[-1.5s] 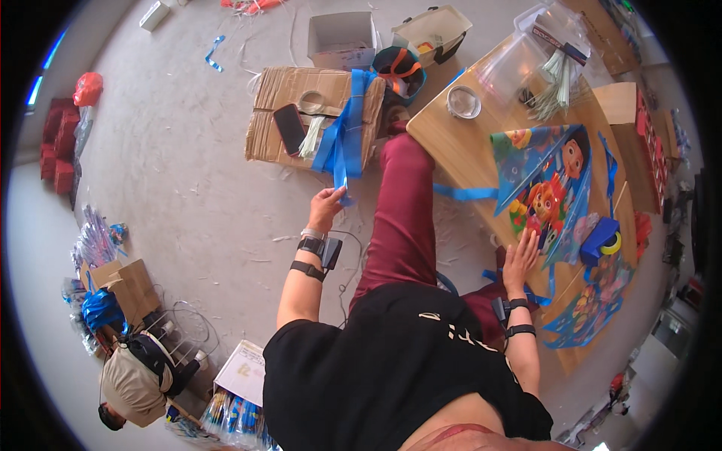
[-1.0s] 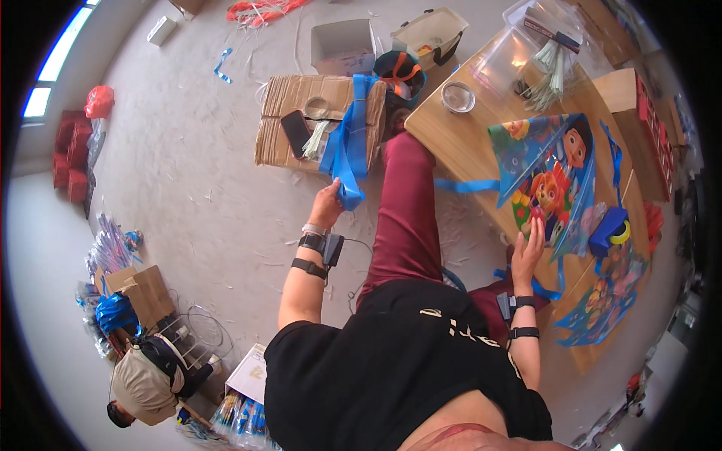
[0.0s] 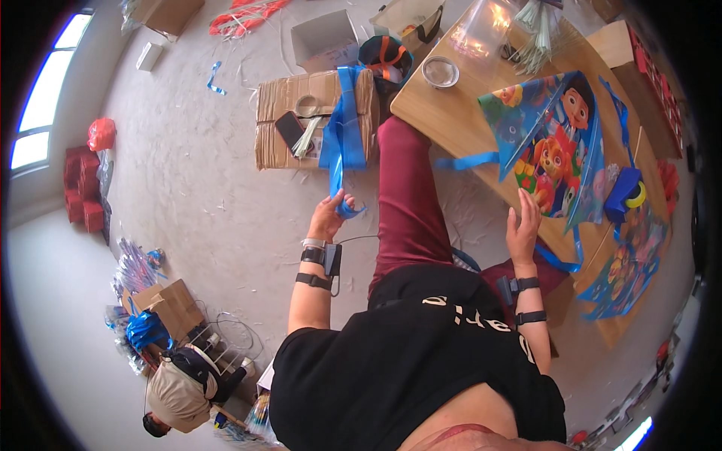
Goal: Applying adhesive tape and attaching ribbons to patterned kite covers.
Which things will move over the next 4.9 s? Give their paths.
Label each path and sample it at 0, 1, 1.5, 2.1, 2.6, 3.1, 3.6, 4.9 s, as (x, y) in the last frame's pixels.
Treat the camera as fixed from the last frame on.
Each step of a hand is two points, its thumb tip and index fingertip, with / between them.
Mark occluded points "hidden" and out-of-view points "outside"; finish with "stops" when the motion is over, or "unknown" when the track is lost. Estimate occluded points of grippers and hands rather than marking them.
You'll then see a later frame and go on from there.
blue ribbon strip: (336, 163) (337, 157) (331, 148) (342, 146) (393, 162) (389, 181) (451, 215) (501, 268)
left hand: (341, 191)/(344, 191) (338, 198)/(341, 198) (315, 201)/(312, 205) (331, 208)/(329, 229) (444, 265)/(433, 264) (368, 137)/(384, 133) (364, 127)/(374, 122) (524, 226)/(519, 225)
right hand: (514, 210)/(522, 190) (515, 217)/(522, 198) (516, 219)/(522, 202) (493, 214)/(491, 200) (413, 208)/(405, 213) (437, 270)/(434, 269) (531, 325)/(519, 328) (536, 219)/(535, 220)

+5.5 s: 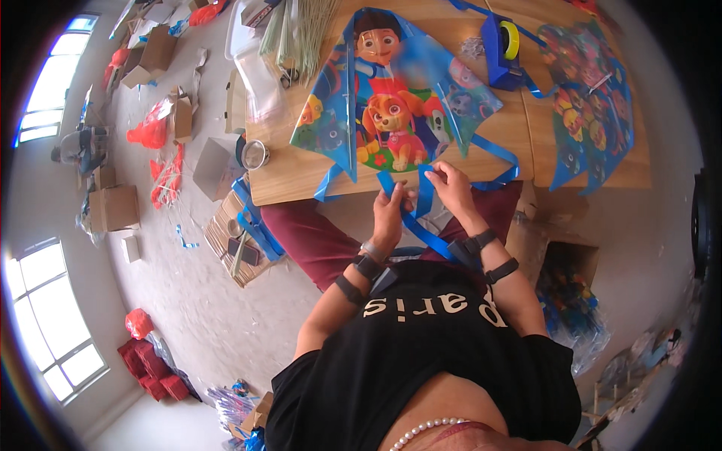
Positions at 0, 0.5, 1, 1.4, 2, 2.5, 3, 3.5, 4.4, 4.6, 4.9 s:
blue ribbon strip: (431, 240) (442, 235) (445, 231) (440, 232) (437, 228) (438, 220) stops
left hand: (402, 185)/(406, 186) (421, 180)/(418, 186) (419, 179)/(418, 185) (419, 177)/(416, 185) (413, 175)/(408, 196) (417, 167)/(413, 186) stops
right hand: (428, 173)/(433, 171) (431, 165)/(435, 163) (429, 153)/(434, 149) (420, 160)/(429, 152) (419, 162)/(429, 153) (427, 149)/(429, 148) stops

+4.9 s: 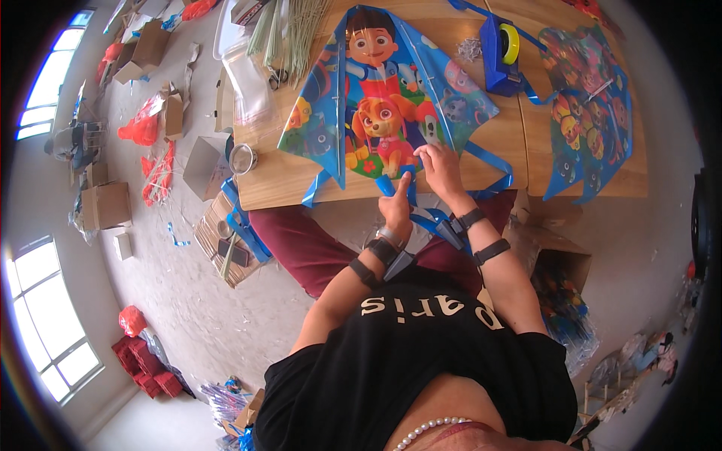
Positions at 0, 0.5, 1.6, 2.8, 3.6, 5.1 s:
blue ribbon strip: (426, 223) (434, 225) (450, 233) stops
right hand: (422, 152)/(420, 153) (424, 152)/(421, 152) (517, 73)/(516, 75) (428, 149)/(414, 161) (421, 158)/(408, 166) (416, 159)/(413, 154)

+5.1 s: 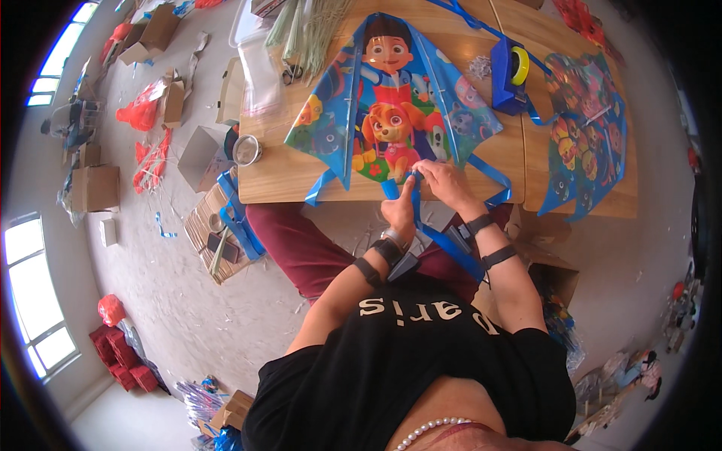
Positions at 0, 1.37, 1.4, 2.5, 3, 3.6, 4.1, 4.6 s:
blue ribbon strip: (442, 242) (425, 253) (424, 254) (414, 233) (413, 252) (416, 249) (419, 241) (421, 244)
left hand: (408, 177)/(408, 196) (405, 194)/(399, 206) (405, 195)/(399, 206) (388, 204)/(390, 206) (389, 205)/(391, 213) (385, 180)/(382, 187) (384, 181)/(380, 195) (384, 181)/(382, 195)
right hand: (420, 167)/(416, 162) (390, 181)/(397, 177) (387, 186)/(395, 181) (393, 171)/(399, 170) (389, 176)/(396, 173) (406, 161)/(407, 157) (416, 191)/(418, 180) (413, 200)/(413, 186)

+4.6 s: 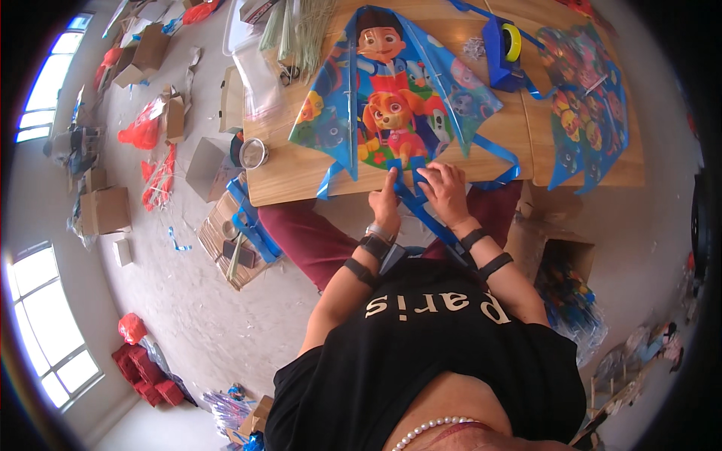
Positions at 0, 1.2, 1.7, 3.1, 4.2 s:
blue ribbon strip: (435, 228) (434, 227) (435, 225) (467, 211) (463, 209)
right hand: (423, 185)/(421, 170) (423, 184)/(422, 170) (427, 179)/(424, 164) (522, 75)/(523, 75) (492, 101)/(488, 105)

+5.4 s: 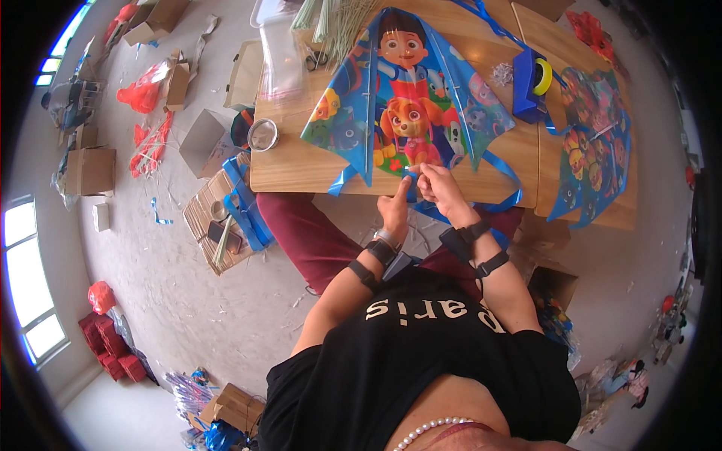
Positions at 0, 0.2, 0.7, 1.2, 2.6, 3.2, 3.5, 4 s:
blue ribbon strip: (434, 212) (432, 212) (431, 212) (430, 212) (426, 209) (428, 209) (421, 221) (413, 209)
blue cartoon kite cover: (407, 96) (407, 96) (407, 96) (407, 96) (407, 96) (405, 112) (427, 136) (426, 131)
left hand: (406, 181)/(402, 182) (403, 178)/(402, 185) (403, 177)/(402, 183) (404, 179)/(402, 185) (406, 177)/(403, 179) (412, 204)/(406, 211) (403, 196)/(399, 206) (375, 131)/(347, 100)
right hand: (421, 164)/(409, 171) (421, 163)/(409, 169) (420, 166)/(409, 169) (421, 166)/(408, 168) (405, 163)/(423, 156) (409, 164)/(411, 143) (427, 217)/(427, 199) (424, 182)/(427, 160)

